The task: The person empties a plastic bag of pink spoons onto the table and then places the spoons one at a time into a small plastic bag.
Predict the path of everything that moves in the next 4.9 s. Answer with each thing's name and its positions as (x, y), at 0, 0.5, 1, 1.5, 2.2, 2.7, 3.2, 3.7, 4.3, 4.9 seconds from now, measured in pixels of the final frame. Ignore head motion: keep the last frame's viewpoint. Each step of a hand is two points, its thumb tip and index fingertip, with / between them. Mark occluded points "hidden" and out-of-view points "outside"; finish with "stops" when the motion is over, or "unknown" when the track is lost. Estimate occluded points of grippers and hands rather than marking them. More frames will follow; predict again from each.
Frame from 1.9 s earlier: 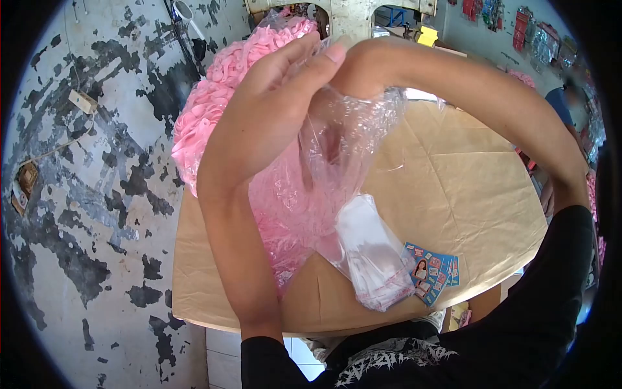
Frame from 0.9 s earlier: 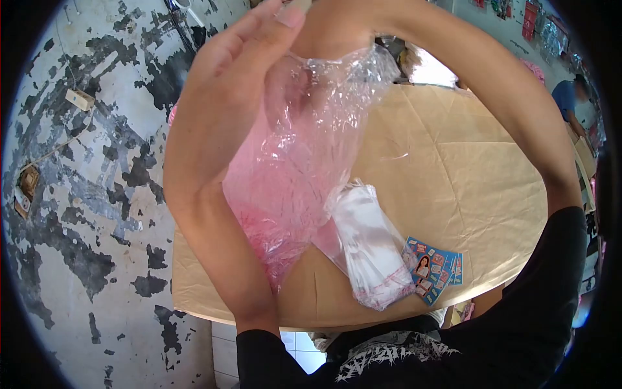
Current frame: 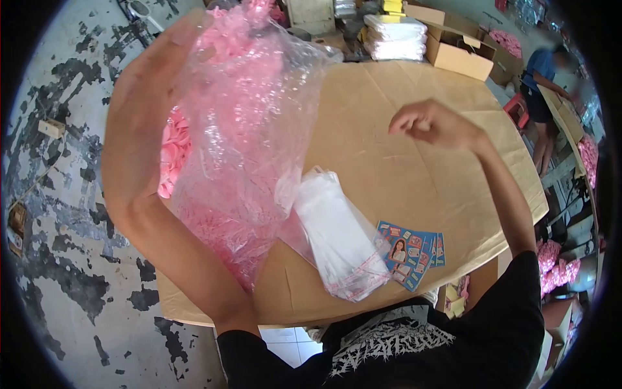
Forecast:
large clear bag of pink strips: (243, 156) (249, 151) (237, 147) (197, 133) (191, 122) (249, 131) (249, 165) (209, 177) (177, 172) (187, 174)
thin pink plastic strip scraps: hidden (365, 147) (380, 150) (375, 150) (384, 149) (350, 153) (364, 132) hidden hidden hidden
left hand: (161, 42)/(191, 21) (148, 39)/(183, 16) (122, 49)/(157, 24) (64, 88)/(92, 56) (72, 86)/(93, 55) (133, 138)/(155, 15) (207, 40)/(221, 17) (160, 35)/(169, 15) (96, 53)/(116, 44) (119, 38)/(143, 30)
right hand: (409, 134)/(396, 132) (402, 205)/(398, 151) (379, 126)/(368, 105) (303, 77)/(306, 78) (395, 144)/(378, 116) (361, 183)/(340, 133) (367, 131)/(365, 130) (239, 85)/(225, 89) (213, 88)/(205, 81) (202, 99)/(185, 84)

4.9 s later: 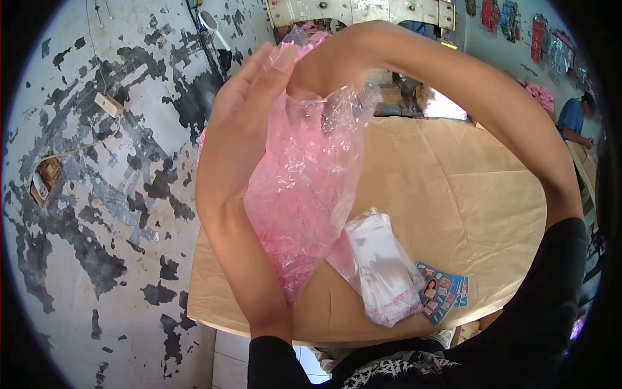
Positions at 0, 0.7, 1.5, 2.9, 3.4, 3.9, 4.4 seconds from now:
large clear bag of pink strips: (303, 190) (296, 186) (296, 189) (332, 176) (321, 183) stops
left hand: (286, 62)/(272, 55) (268, 63)/(258, 57) (259, 62)/(264, 51) (264, 68)/(273, 52) (248, 72)/(274, 66) (220, 86)/(259, 86) (233, 67)/(263, 62)
right hand: (311, 132)/(286, 112) (295, 112)/(282, 99) (323, 102)/(294, 105) (413, 216)/(404, 202) (420, 141)/(409, 132) (315, 73)/(285, 65) (342, 65)/(320, 68)

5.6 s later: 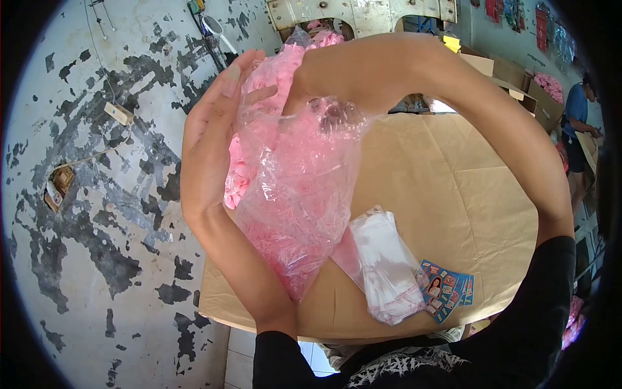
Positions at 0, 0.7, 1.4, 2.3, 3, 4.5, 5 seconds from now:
large clear bag of pink strips: (296, 199) (301, 187) (311, 194) (313, 189) (327, 188) (290, 205) (351, 78)
left hand: (231, 74)/(254, 58) (232, 76)/(254, 57) (310, 138)/(281, 50) (294, 124)/(269, 65) (310, 126)/(296, 64) (276, 118)/(272, 90) unknown
right hand: (334, 112)/(311, 113) (282, 51)/(279, 71) (288, 91)/(269, 106) (414, 188)/(409, 184) (331, 103)/(323, 102) (268, 103)/(262, 92) unknown

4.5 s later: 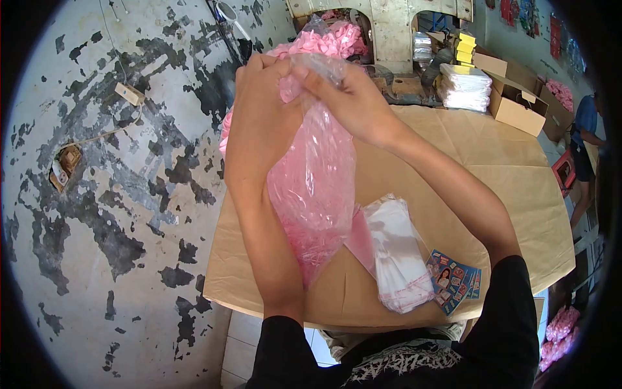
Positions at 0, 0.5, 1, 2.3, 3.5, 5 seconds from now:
large clear bag of pink strips: (313, 180) (382, 49) (402, 10) (397, 50) (422, 93) (422, 93)
bag of pink spoons: (296, 51) (296, 51) (296, 51) (296, 51) (296, 51) (220, 340)

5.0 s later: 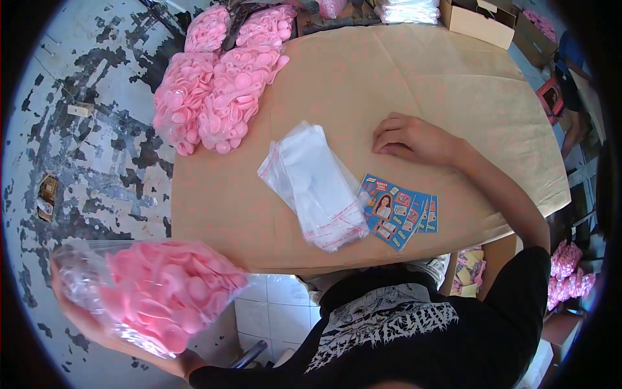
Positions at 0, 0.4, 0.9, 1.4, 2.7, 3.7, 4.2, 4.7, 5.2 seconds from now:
bag of pink spoons: (160, 295) (181, 234) (240, 216) (238, 218) (217, 204) (198, 177) (197, 171) (200, 174) (203, 176)
stack of small clear plastic bags: (315, 187) (315, 187) (315, 187) (315, 187) (324, 206) (308, 187) stops
left hand: (66, 275)/(69, 262) (116, 140)/(124, 143) (268, 123)/(261, 135) (260, 128)/(256, 131) (203, 259)/(188, 217) (216, 139)/(219, 122) (212, 136)/(209, 120) (217, 135)/(211, 119) (223, 139)/(219, 120)
right hand: (386, 155)/(382, 152) (382, 164)/(375, 155) (365, 232)/(354, 225) (364, 206)/(351, 199) (286, 158)/(277, 147) (238, 119)/(225, 112) (230, 123)/(224, 112) (239, 112)/(224, 107) (238, 116)/(230, 114)

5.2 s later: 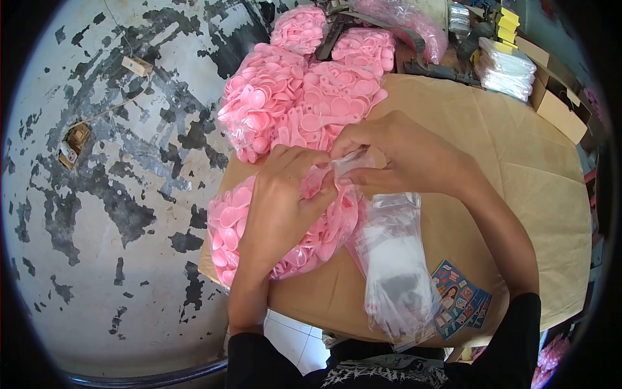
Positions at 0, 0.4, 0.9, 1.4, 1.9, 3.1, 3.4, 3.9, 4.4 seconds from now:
left hand: (322, 185)/(325, 160) (327, 180)/(323, 161) (325, 183)/(324, 161) (328, 177)/(327, 158) (328, 181)/(329, 162) (323, 175)/(314, 160) (324, 176)/(317, 164) (326, 180)/(322, 162) (325, 172)/(318, 155)
right hand: (354, 167)/(344, 159) (347, 156)/(348, 151) (355, 166)/(353, 160) (348, 167)/(344, 159) (344, 175)/(353, 158) (348, 163)/(340, 153) (344, 171)/(340, 159) (348, 167)/(350, 153) (346, 160)/(350, 151)

